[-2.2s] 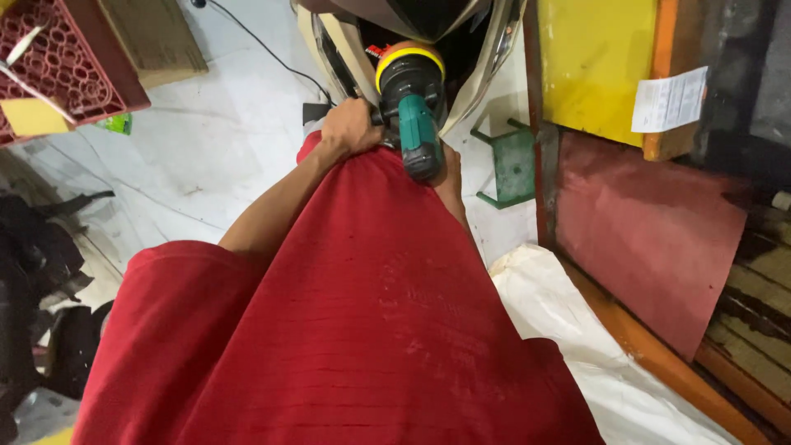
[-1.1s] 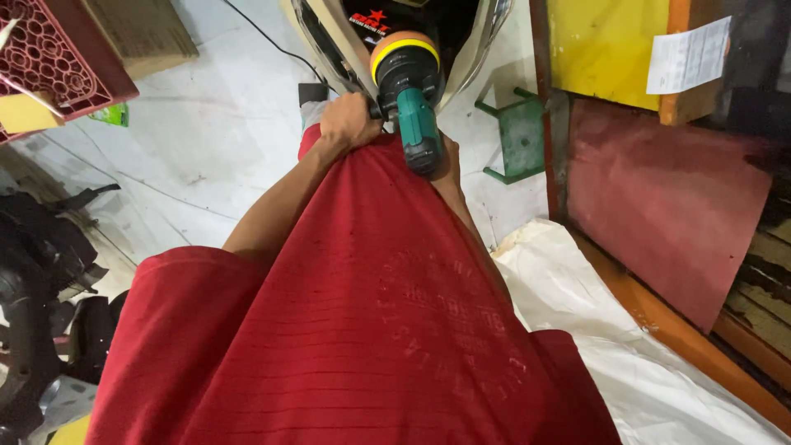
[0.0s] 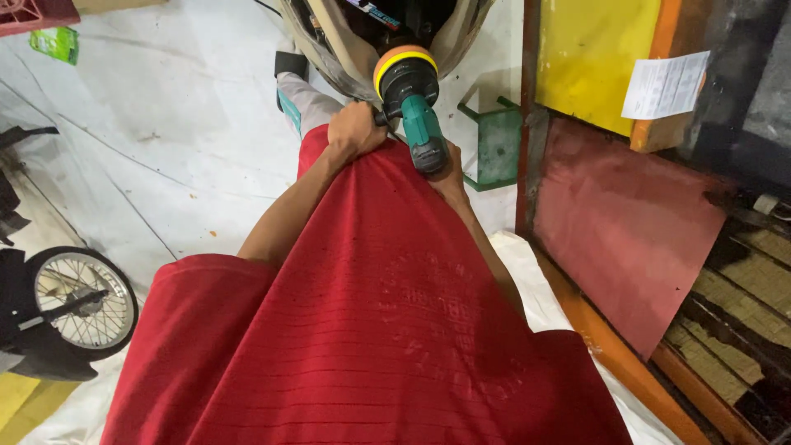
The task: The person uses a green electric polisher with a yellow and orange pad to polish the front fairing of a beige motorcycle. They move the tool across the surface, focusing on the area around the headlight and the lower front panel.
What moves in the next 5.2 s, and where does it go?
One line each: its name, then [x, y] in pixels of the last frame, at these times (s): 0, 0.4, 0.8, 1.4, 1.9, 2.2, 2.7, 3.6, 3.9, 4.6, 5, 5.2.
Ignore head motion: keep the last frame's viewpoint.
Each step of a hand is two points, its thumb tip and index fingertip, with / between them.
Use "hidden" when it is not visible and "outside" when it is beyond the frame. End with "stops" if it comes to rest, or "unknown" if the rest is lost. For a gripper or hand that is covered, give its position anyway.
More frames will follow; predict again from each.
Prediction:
green electric polisher with yellow and orange pad: [414, 108] [410, 103] [412, 98] [403, 96] [416, 107] [413, 102] [406, 108] [395, 104] [382, 90] [396, 85] [387, 87] [388, 95]
left hand: [381, 125]/[367, 123] [379, 122]/[364, 122] [378, 118]/[364, 116] [373, 114]/[364, 106] [381, 121]/[369, 115] [380, 121]/[367, 116] [374, 128]/[363, 123] [364, 127]/[359, 119] [351, 114]/[341, 108] [359, 105]/[350, 98] [357, 106]/[348, 101] [356, 114]/[344, 110]
right hand: [417, 157]/[423, 151] [417, 146]/[419, 138] [418, 143]/[423, 130] [407, 151]/[420, 127] [416, 149]/[423, 139] [413, 150]/[422, 134] [409, 154]/[416, 143] [401, 154]/[408, 138] [389, 146]/[402, 127] [394, 142]/[405, 119] [390, 142]/[400, 122] [392, 146]/[398, 131]

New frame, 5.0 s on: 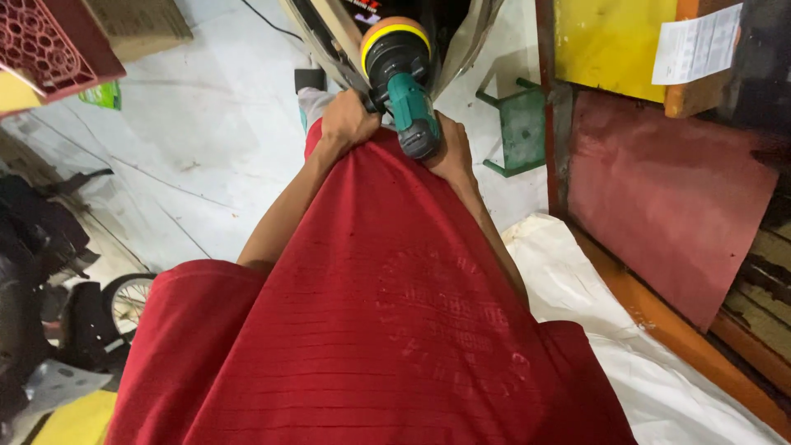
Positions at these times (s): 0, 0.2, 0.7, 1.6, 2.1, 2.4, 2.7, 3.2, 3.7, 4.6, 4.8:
green electric polisher with yellow and orange pad: [404, 87] [406, 94] [404, 100] [397, 95] [419, 96] [437, 98] [426, 105] [423, 114] [420, 119] [405, 107] [416, 104]
left hand: [376, 110]/[366, 105] [376, 117]/[363, 114] [374, 120]/[364, 119] [370, 120]/[360, 118] [386, 115]/[379, 109] [397, 117]/[384, 111] [392, 124]/[381, 118] [391, 134]/[379, 130] [388, 140]/[377, 139] [376, 130]/[363, 124] [386, 127]/[372, 120]
right hand: [412, 142]/[420, 120] [414, 144]/[419, 129] [411, 146]/[419, 140] [410, 149]/[415, 128] [424, 154]/[435, 126] [434, 156]/[444, 139] [430, 156]/[437, 145] [428, 163]/[435, 155] [423, 162]/[432, 157] [414, 161]/[422, 140] [422, 164]/[431, 141]

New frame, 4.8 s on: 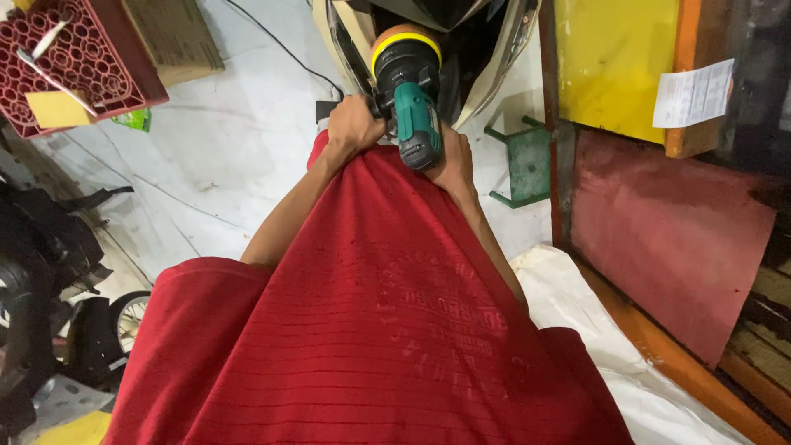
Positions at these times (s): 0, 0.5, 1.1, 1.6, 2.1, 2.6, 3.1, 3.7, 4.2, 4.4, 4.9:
green electric polisher with yellow and orange pad: [410, 96] [429, 111] [424, 116] [418, 120] [414, 121] [404, 100] [411, 84] [418, 98] [419, 107] [420, 111] [426, 122]
left hand: [383, 118]/[371, 113] [394, 126]/[384, 124] [396, 134]/[383, 131] [391, 139]/[379, 137] [387, 141]/[377, 138] [376, 122]/[364, 120] [381, 109]/[371, 104] [393, 124]/[382, 123] [392, 129]/[380, 129] [393, 136]/[381, 133] [397, 139]/[386, 138]
right hand: [415, 150]/[424, 130] [426, 156]/[434, 145] [429, 163]/[435, 154] [424, 162]/[433, 159] [422, 163]/[428, 155] [410, 148]/[421, 130] [418, 131]/[428, 111] [427, 145]/[437, 131] [424, 153]/[435, 139] [426, 157]/[433, 143] [433, 164]/[440, 160]

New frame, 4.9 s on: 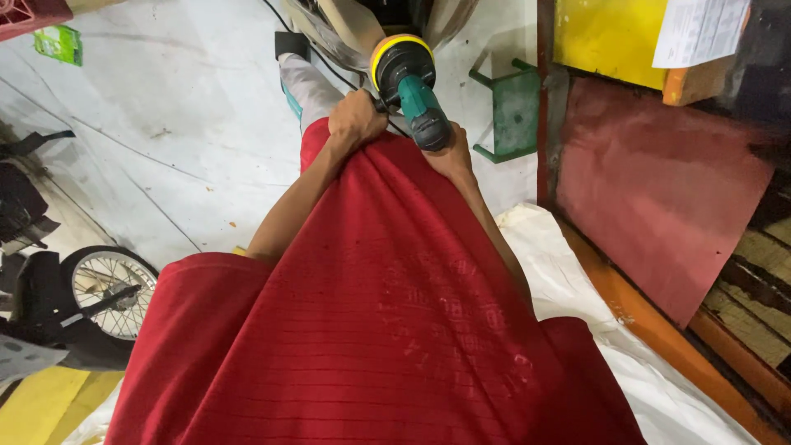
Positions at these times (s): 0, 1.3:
green electric polisher with yellow and orange pad: [413, 91] [402, 38]
left hand: [381, 110]/[369, 108] [361, 63]/[350, 55]
right hand: [420, 139]/[428, 135] [406, 99]/[415, 94]

